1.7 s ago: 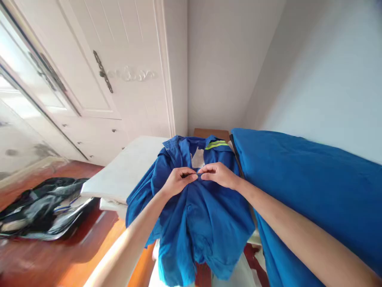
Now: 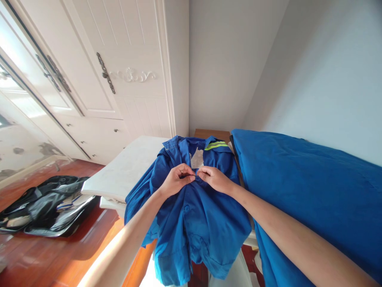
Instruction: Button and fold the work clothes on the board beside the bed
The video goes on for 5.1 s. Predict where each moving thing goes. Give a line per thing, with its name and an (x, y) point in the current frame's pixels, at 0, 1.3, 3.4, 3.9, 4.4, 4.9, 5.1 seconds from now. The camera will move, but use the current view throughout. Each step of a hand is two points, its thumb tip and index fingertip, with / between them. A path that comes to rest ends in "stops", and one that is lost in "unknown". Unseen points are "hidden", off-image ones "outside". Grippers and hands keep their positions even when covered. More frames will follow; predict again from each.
blue work jacket with yellow reflective stripes: (192, 203) (193, 206) (190, 205) (190, 201) (191, 203) (193, 197) (195, 195)
left hand: (196, 178)/(192, 175) (190, 172)/(193, 168) unknown
right hand: (198, 173)/(199, 180) (210, 166)/(207, 161) (205, 170)/(201, 169) (206, 165)/(203, 164) (199, 175)/(206, 164) (213, 152)/(213, 153) (213, 152)/(214, 150)

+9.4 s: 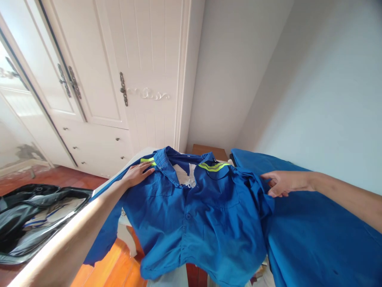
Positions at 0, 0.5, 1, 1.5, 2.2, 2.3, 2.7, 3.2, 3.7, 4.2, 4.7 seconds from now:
left hand: (153, 170)/(154, 164) (153, 169)/(154, 164) (153, 170)/(153, 164) (158, 171)/(159, 163) (184, 175)/(188, 178) (188, 178)/(190, 181) (187, 177)/(190, 175) (185, 191)/(187, 178) (187, 190)/(187, 191) (191, 189)/(187, 195) (189, 192)/(186, 193)
right hand: (273, 191)/(261, 176) (266, 180)/(281, 183) unknown

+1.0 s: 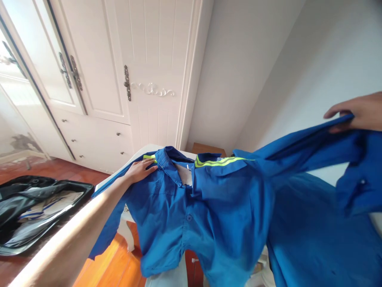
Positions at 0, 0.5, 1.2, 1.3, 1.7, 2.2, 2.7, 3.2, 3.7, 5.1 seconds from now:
left hand: (157, 166)/(156, 161) (161, 168)/(162, 160) (188, 173)/(191, 176) (191, 176)/(193, 179) (191, 175)/(193, 174) (189, 189)/(191, 176) (190, 188)/(190, 189) (194, 187)/(190, 193) (192, 190)/(188, 191) (188, 187)/(185, 183)

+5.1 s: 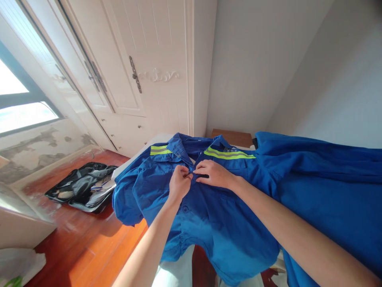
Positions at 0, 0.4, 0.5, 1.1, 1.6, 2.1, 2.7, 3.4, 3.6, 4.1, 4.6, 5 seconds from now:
left hand: (191, 175)/(188, 172) (190, 178)/(191, 173) (190, 179)/(192, 174) (195, 177)/(197, 178) (197, 182)/(196, 174) (186, 177)/(190, 171) (192, 176)/(193, 176) (193, 175)/(195, 177) (190, 175)/(194, 176) (192, 177)/(196, 178) (189, 173)/(193, 177) (190, 173)/(194, 175)
right hand: (197, 180)/(193, 175) (198, 179)/(195, 177) (199, 178)/(195, 177) (197, 178)/(195, 178) (204, 176)/(196, 176) (206, 175)/(199, 177) (202, 174)/(192, 174) (198, 175)/(198, 176) (199, 170)/(198, 172) (200, 176)/(193, 172) (194, 176)/(192, 168) (192, 176)/(189, 174)

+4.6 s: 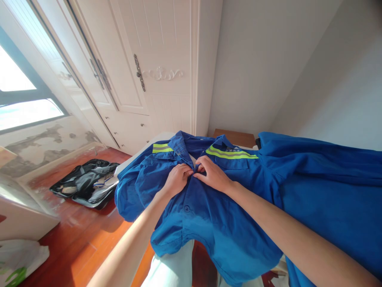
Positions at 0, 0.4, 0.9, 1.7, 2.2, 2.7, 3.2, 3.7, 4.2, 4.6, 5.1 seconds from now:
right hand: (196, 175)/(194, 166) (194, 174)/(191, 173) (194, 174)/(187, 170) (199, 173)/(189, 168) (199, 175)/(194, 174) (198, 173)/(195, 176) (198, 174)/(195, 176) (198, 173)/(196, 176) (197, 173)/(195, 175) (199, 177)/(195, 176) (196, 178)/(193, 180)

